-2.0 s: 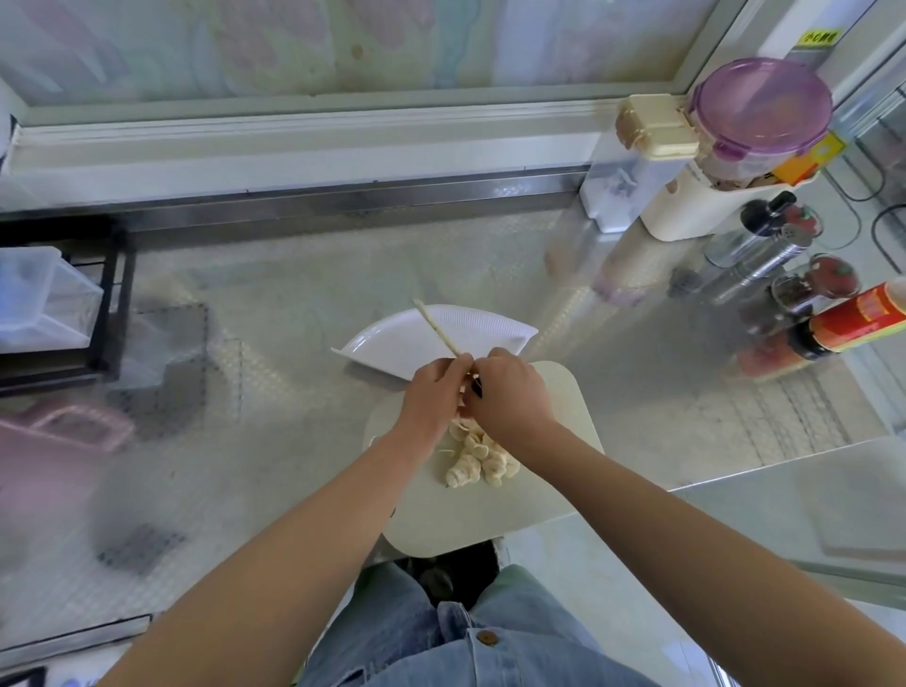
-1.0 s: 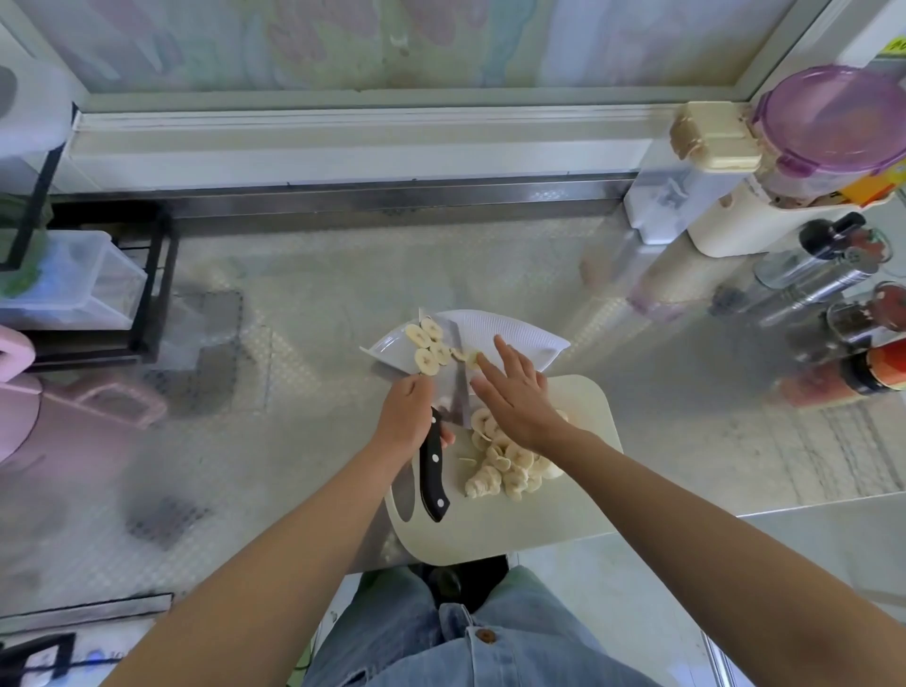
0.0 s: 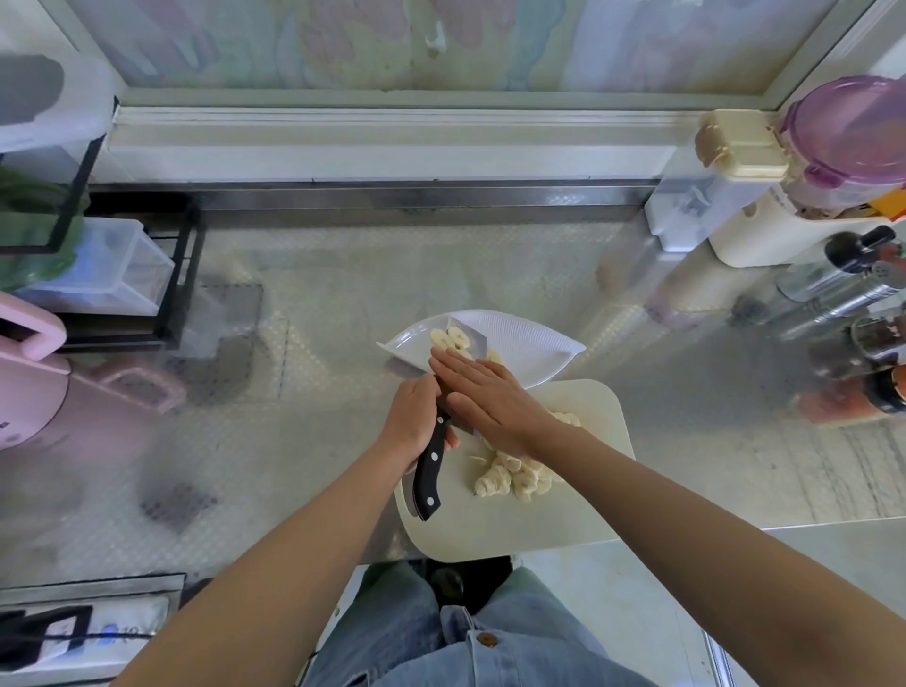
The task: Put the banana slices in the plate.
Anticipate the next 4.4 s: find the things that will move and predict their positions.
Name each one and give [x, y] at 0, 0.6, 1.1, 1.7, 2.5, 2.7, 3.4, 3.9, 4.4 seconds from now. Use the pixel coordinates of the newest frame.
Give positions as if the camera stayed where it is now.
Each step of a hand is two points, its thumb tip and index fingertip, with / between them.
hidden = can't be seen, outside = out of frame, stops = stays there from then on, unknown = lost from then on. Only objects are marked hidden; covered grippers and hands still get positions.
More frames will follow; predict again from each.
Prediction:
cleaver with black handle: [453, 375] [450, 393] [442, 397] [438, 396] [441, 394] [438, 394] [444, 406] [437, 395] [430, 384]
bunch of banana slices: [450, 339] [441, 338] [445, 339] [436, 343] [456, 333] [456, 333] [477, 342] [491, 348] [491, 348]
left hand: [435, 393]/[467, 404] [426, 394]/[433, 404] [422, 398]/[427, 407] [419, 400]/[422, 408] [424, 395]/[422, 409] [420, 395]/[421, 410] [424, 397]/[425, 416] [416, 396]/[416, 410] [406, 391]/[410, 405]
right hand: [451, 389]/[431, 358] [464, 390]/[454, 349] [460, 374]/[457, 334] [468, 370]/[472, 335] [458, 377]/[464, 336] [460, 377]/[461, 334] [450, 372]/[450, 325] [453, 371]/[453, 333] [466, 373]/[467, 335]

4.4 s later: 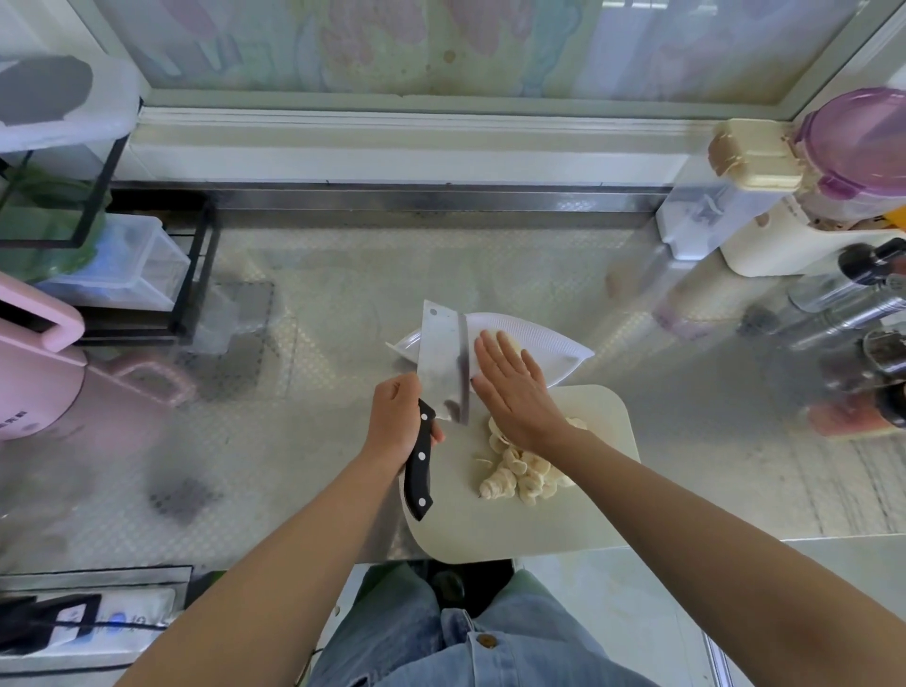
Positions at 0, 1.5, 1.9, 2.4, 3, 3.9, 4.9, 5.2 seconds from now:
cleaver with black handle: [439, 385] [639, 488] [600, 480] [632, 496] [547, 389] [514, 375] [624, 459] [598, 474]
bunch of banana slices: hidden [585, 461] [585, 461] [613, 464] [513, 359] [459, 342] [456, 356] [456, 356]
left hand: [415, 392]/[419, 405] [533, 461]/[530, 426] [542, 466]/[531, 424] [542, 463]/[534, 425] [511, 397]/[511, 359] [478, 362]/[477, 332] [519, 458]/[515, 429] [535, 475]/[516, 420]
right hand: [475, 375]/[477, 338] [665, 525]/[662, 542] [621, 514]/[623, 539] [667, 518]/[667, 543] [568, 413]/[564, 431] [540, 404]/[539, 423] [645, 484]/[650, 521] [615, 505]/[628, 541]

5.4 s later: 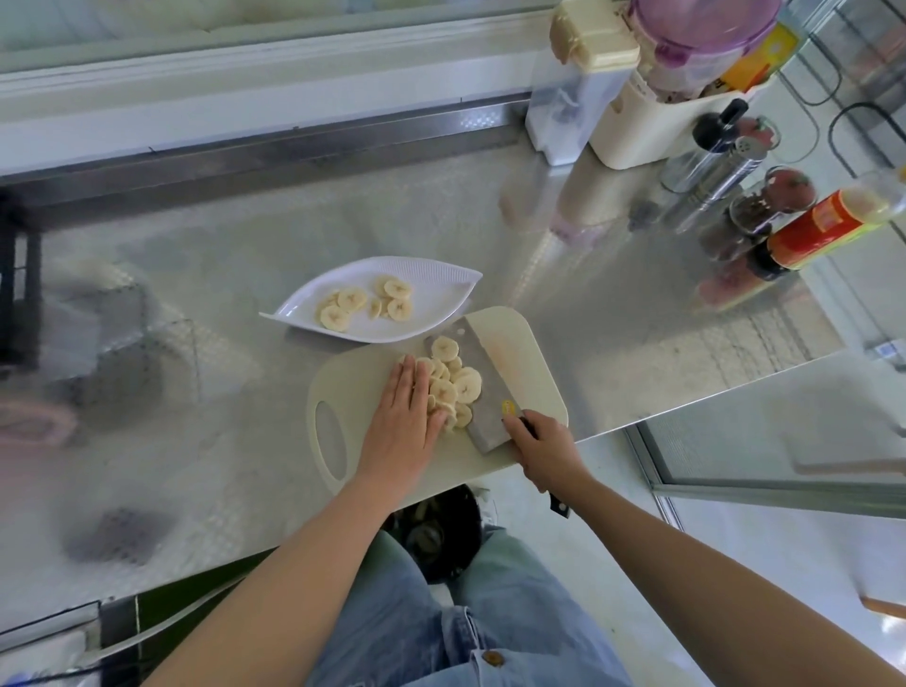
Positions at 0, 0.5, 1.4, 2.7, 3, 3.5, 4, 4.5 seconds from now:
cleaver with black handle: [490, 398] [515, 390] [421, 313] [513, 368] [493, 404] [483, 409] [507, 364] [437, 308]
bunch of banana slices: [456, 371] [481, 359] [369, 293] [363, 305] [363, 305] [363, 305] [363, 305] hidden
bunch of banana slices: hidden [441, 393] [441, 393] [441, 393] [441, 393] [449, 385] [474, 334] [397, 296]
left hand: [443, 407]/[418, 360] [439, 402]/[422, 359] [381, 339]/[373, 302] [421, 392]/[421, 372] [450, 425]/[407, 375] [451, 411]/[413, 369] [428, 393]/[412, 361] [399, 335]/[400, 295]
right hand: [506, 416]/[523, 446] [537, 403]/[544, 433] [441, 331]/[450, 357] [534, 388]/[544, 420] [517, 430]/[528, 458] [503, 424]/[514, 450] [527, 382]/[529, 410] [456, 326]/[462, 355]

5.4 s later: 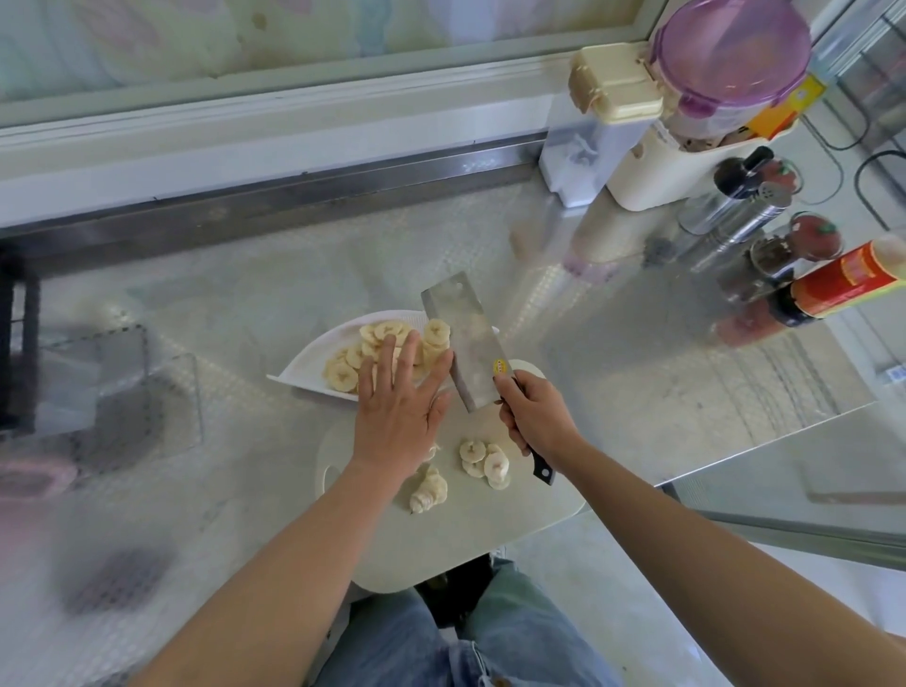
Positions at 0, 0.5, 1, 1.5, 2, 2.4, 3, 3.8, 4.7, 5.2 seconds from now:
cleaver with black handle: [474, 354] [510, 353] [550, 437] [506, 494] [505, 421] [473, 368] [491, 375] [461, 378] [478, 405] [514, 468]
bunch of banana slices: [484, 462] [484, 462] [484, 462] [475, 465] [483, 388] [442, 347] [427, 321] hidden [429, 331] [429, 331]
left hand: [442, 388]/[442, 351] [454, 370]/[439, 344] [440, 467]/[440, 440] [462, 503]/[448, 449] [450, 447]/[444, 399] [458, 386]/[460, 352] [439, 356]/[433, 322] [321, 335]/[396, 326] [372, 401]/[379, 413] [399, 492]/[376, 459]
right hand: [497, 372]/[504, 403] [532, 376]/[539, 406] [573, 463]/[579, 497] [528, 516]/[535, 555] [527, 442]/[527, 478] [491, 386]/[494, 418] [515, 397]/[527, 428] [497, 397]/[514, 434] [507, 425]/[519, 460] [539, 495]/[551, 530]

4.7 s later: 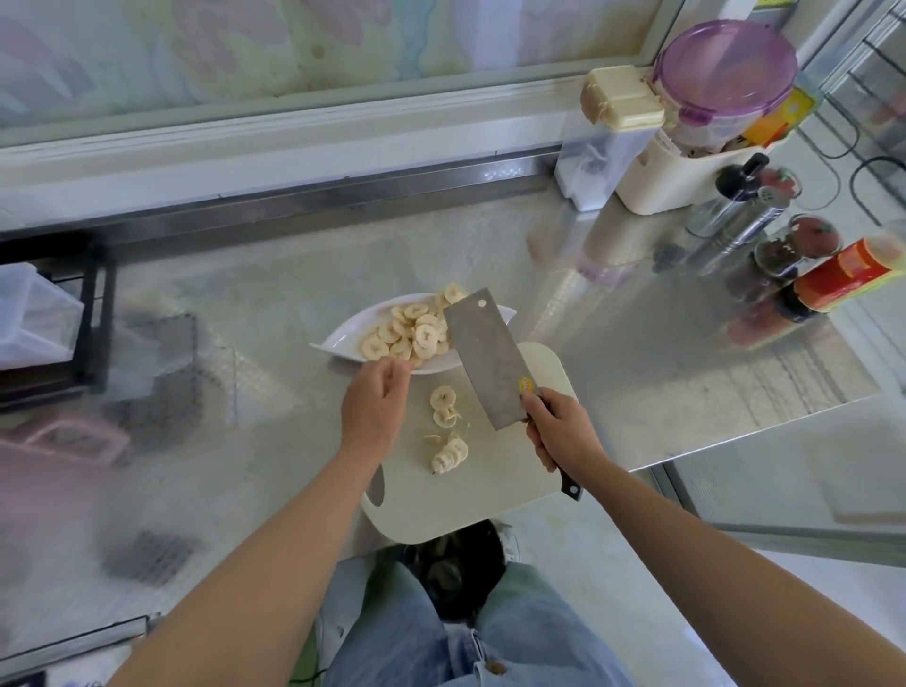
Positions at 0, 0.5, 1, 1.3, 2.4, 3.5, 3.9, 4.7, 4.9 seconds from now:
cleaver with black handle: [497, 371] [528, 436] [482, 456] [460, 453] [459, 348] [498, 349] [500, 353] [524, 342] [515, 322]
bunch of banana slices: [447, 425] [447, 425] [447, 425] [424, 419] [417, 317] [449, 301] [447, 298] [454, 309] [454, 309]
left hand: [402, 363]/[408, 378] [423, 451]/[402, 422] [435, 455]/[411, 414] [448, 439]/[420, 403] [442, 370]/[446, 337] [458, 340]/[454, 316] [458, 323]/[452, 298] [458, 348]/[449, 335] [449, 341]/[437, 320]
right hand: [523, 390]/[533, 422] [552, 461]/[563, 494] [502, 474]/[515, 510] [477, 471]/[487, 507] [475, 366]/[482, 394] [518, 365]/[527, 394] [522, 371]/[532, 399] [544, 366]/[551, 393] [537, 345]/[548, 374]

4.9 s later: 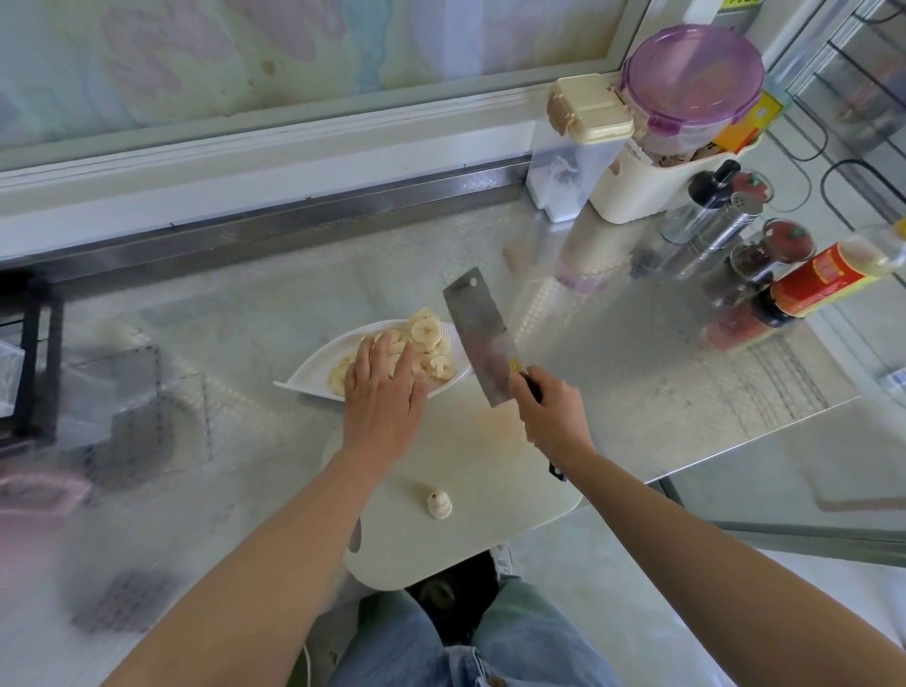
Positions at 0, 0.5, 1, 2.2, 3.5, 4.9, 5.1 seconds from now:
cleaver with black handle: [490, 350] [460, 341] [454, 344] [496, 491] [439, 373] [509, 383] [504, 382]
bunch of banana slices: [428, 339] [419, 345] [414, 351] [422, 345] stops
small stack of banana slices: [439, 503] [439, 503] [439, 503] [440, 506] [356, 370] hidden hidden
left hand: [421, 374]/[409, 348] [403, 381]/[376, 345] [394, 401]/[356, 355] [445, 511]/[438, 494] [366, 384]/[356, 358] [412, 405]/[398, 406] [411, 408]/[397, 399]
right hand: [514, 374]/[526, 403] [489, 366]/[490, 353] [486, 372]/[489, 360] [531, 513]/[547, 545] [470, 400]/[480, 421] [525, 426]/[530, 421] [523, 429]/[530, 422]

